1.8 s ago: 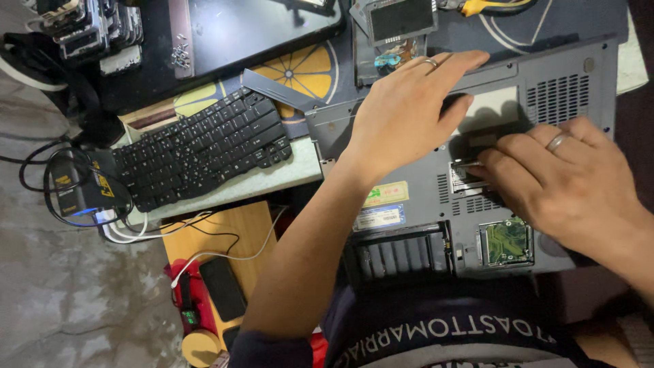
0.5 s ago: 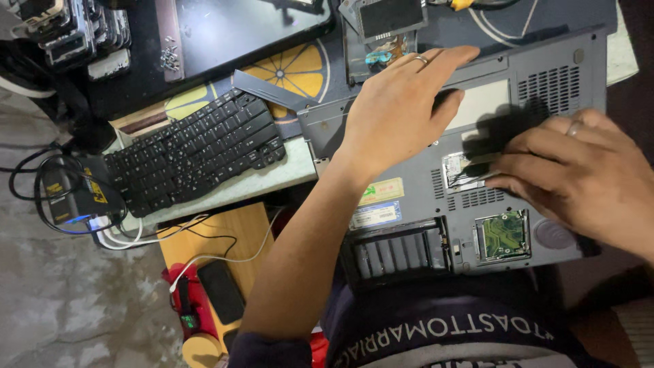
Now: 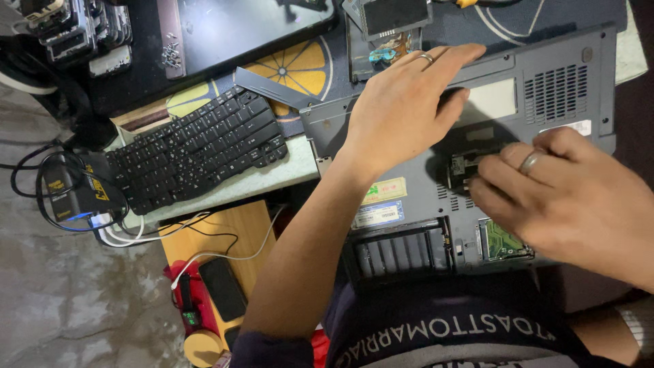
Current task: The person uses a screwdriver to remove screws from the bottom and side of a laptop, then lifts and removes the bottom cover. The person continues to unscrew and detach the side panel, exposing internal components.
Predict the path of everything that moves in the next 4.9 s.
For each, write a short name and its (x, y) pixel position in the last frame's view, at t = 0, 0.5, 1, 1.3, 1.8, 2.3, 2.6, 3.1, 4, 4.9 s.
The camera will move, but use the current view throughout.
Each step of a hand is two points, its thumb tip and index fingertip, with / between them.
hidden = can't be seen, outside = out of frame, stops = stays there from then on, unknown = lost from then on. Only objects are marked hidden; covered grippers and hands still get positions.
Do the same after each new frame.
gray Acer laptop: (462, 155) (463, 156) (464, 156) (462, 153) (463, 155) (463, 151) (466, 150) (469, 156) (467, 156) (529, 126)
thin silver precision screwdriver: (470, 182) (464, 171) (462, 175) (466, 171) (473, 165) (480, 158) (491, 156) (546, 203) (626, 205) (627, 73)
left hand: (461, 93)/(477, 45) (463, 93)/(477, 45) (462, 91)/(480, 44) (462, 90)/(478, 43) (461, 92)/(478, 46) (461, 92)/(478, 43) (466, 91)/(482, 41) (467, 95)/(479, 51) (482, 83)/(451, 52) (380, 127)/(356, 84)
right hand: (511, 195)/(490, 176) (495, 180)/(474, 168) (481, 185)/(464, 167) (497, 184)/(472, 167) (495, 188)/(471, 175) (500, 184)/(471, 173) (514, 193)/(492, 173) (562, 222)/(570, 209) (596, 210)/(587, 218) outside/(630, 62)

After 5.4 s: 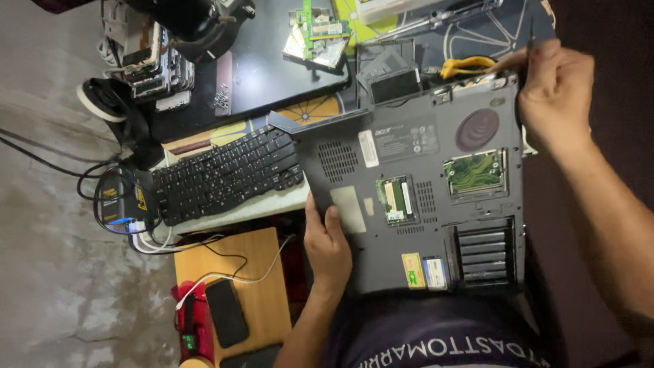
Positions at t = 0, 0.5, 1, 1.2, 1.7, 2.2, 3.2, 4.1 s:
gray Acer laptop: (421, 189) (409, 192) (409, 189) (413, 188) (404, 184) (408, 182) (404, 188) (401, 188)
thin silver precision screwdriver: (531, 46) (509, 93) (512, 117) (515, 113) (507, 122) (537, 102) (506, 142) (497, 188)
left hand: (332, 209)/(314, 187) (337, 224)/(313, 200) (425, 164)/(410, 118) (466, 135)/(452, 91) (466, 131)/(441, 87) (457, 145)/(439, 93) (455, 148)/(439, 97) (466, 139)/(434, 101)
right hand: (543, 43)/(506, 82) (508, 102)/(486, 102) (488, 136)/(485, 108) (479, 144)/(481, 109) (474, 155)/(476, 118) (503, 118)/(503, 101) (481, 153)/(488, 128) (478, 194)/(471, 184)

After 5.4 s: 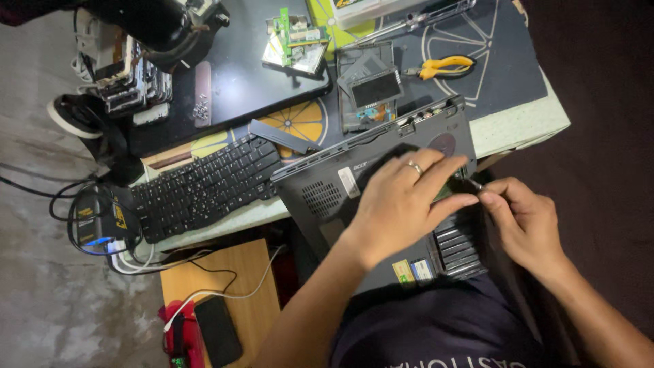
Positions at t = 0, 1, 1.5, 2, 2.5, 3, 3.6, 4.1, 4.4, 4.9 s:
gray Acer laptop: (386, 199) (384, 187) (384, 193) (399, 193) (399, 198) (401, 200) (405, 200) (414, 195) (408, 200) (420, 202)
thin silver precision screwdriver: (476, 186) (459, 213) (448, 208) (445, 202) (437, 200) (418, 207) (420, 186) (493, 94) (481, 99) (540, 112)
left hand: (468, 195)/(463, 169) (361, 227)/(353, 230) (345, 182)/(304, 152) (400, 174)/(356, 128) (371, 148)/(361, 131) (374, 143)/(365, 130) (379, 142)/(369, 136) (376, 145)/(366, 138) (371, 139)/(360, 136) (365, 133)/(346, 152)
right hand: (484, 195)/(484, 195) (467, 226)/(458, 220) (449, 218)/(440, 205) (443, 213)/(441, 192) (438, 207)/(443, 199) (412, 205)/(420, 200) (407, 191)/(421, 188) (480, 115)/(481, 116) (458, 113)/(466, 106) (482, 144)/(501, 111)

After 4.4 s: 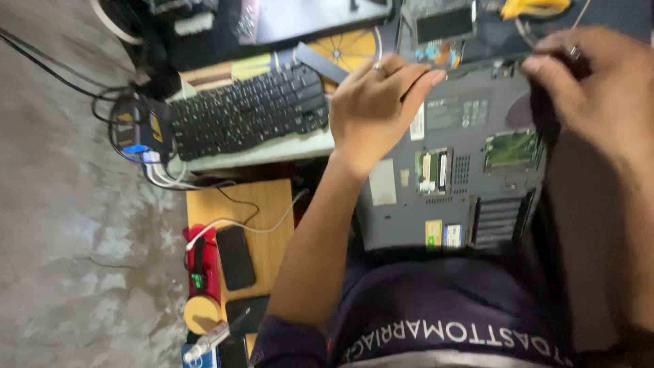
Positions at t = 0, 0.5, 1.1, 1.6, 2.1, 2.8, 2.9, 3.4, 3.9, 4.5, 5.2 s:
gray Acer laptop: (455, 158) (470, 160) (475, 188) (477, 194) (471, 195) (464, 169) (456, 167) (458, 154) (453, 153) (455, 149) (461, 150)
thin silver precision screwdriver: (570, 51) (645, 71) outside outside outside (634, 148) (614, 127) (597, 84) (598, 73) (582, 65) (608, 75)
left hand: (437, 78)/(424, 74) (439, 65)/(410, 87) (427, 139)/(411, 141) (485, 209)/(428, 167) (480, 217)/(423, 173) (472, 179)/(420, 137) (468, 163)/(417, 121) (446, 118)/(416, 95) (448, 107)/(411, 91) (448, 106)/(416, 82) (391, 116)/(358, 98)
right hand: (537, 65)/(549, 59) (560, 104)/(594, 67) (553, 188)/(587, 151) (554, 207)/(588, 164) (549, 216)/(583, 174) (544, 169)/(572, 139) (536, 150)/(566, 124) (533, 102)/(553, 90) (530, 99)/(549, 88) (528, 90)/(545, 83) (565, 93)/(584, 85)

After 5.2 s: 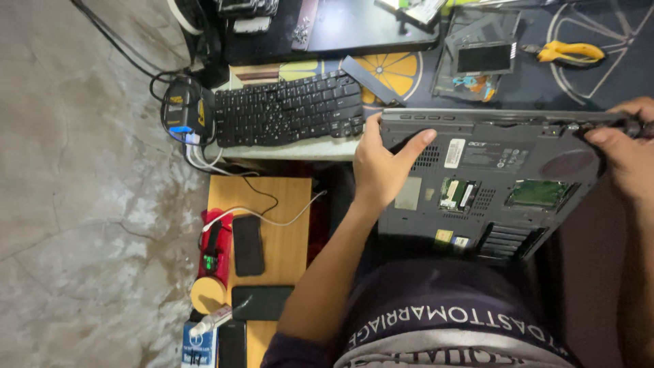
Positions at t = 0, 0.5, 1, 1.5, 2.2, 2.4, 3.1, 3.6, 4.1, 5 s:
gray Acer laptop: (485, 179) (514, 174) (519, 171) (514, 171) (516, 169) (517, 170) (522, 167) (522, 167) (515, 173) (466, 198)
thin silver precision screwdriver: (636, 127) outside (587, 110) (593, 106) (597, 110) (598, 110) (460, 197) (460, 196) (582, 205) (527, 250)
left hand: (429, 136)/(397, 116) (479, 120)/(444, 100) (461, 115)/(454, 83) (464, 127)/(450, 81) (462, 141)/(449, 77) (461, 147)/(448, 79) (441, 110)/(448, 81) (445, 114)/(451, 84) (475, 127)/(447, 81) (557, 175)/(579, 92)
right hand: (591, 138)/(611, 133) (622, 141)/(629, 121) (532, 117)/(558, 89) (535, 114)/(554, 89) (538, 114)/(559, 95) (538, 114)/(560, 96) (478, 176)/(479, 147) (478, 187)/(476, 157) (572, 205)/(590, 191) (509, 251)/(499, 249)

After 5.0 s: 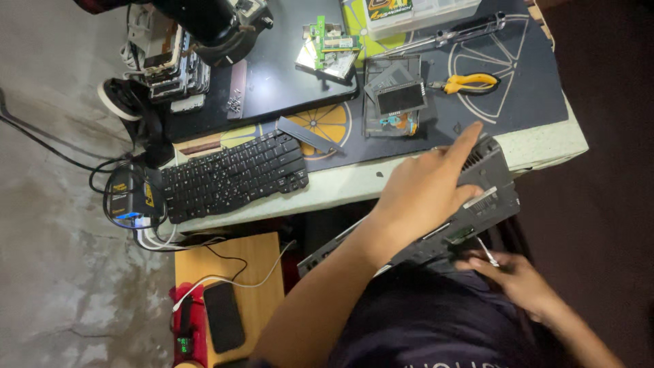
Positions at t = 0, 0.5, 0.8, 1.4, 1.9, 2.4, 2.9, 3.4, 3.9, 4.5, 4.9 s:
gray Acer laptop: (419, 220) (416, 212) (412, 202) (411, 202) (399, 208) (401, 201) (390, 200) (395, 200) (403, 198) (399, 195) (397, 195)
thin silver precision screwdriver: (490, 257) (518, 166) (510, 152) (549, 161) (518, 181) (522, 179) (498, 156) (498, 166) (547, 161) (504, 154) (498, 154)
left hand: (480, 191)/(476, 117) (474, 187)/(444, 122) (426, 207)/(401, 140) (417, 210)/(383, 188) (409, 222)/(381, 198) (415, 214)/(381, 192) (419, 210)/(386, 188) (452, 198)/(445, 166) (453, 195)/(446, 167) (450, 193)/(442, 165) (449, 192)/(440, 165)
right hand: (474, 261)/(466, 259) (478, 185)/(501, 138) (471, 171)/(481, 139) (498, 173)/(507, 147) (476, 202)/(483, 171) (481, 199)/(493, 159) (507, 169)/(509, 157) (513, 177)/(504, 161) (552, 167)/(562, 133) (506, 167)/(511, 135) (498, 167)/(498, 137)

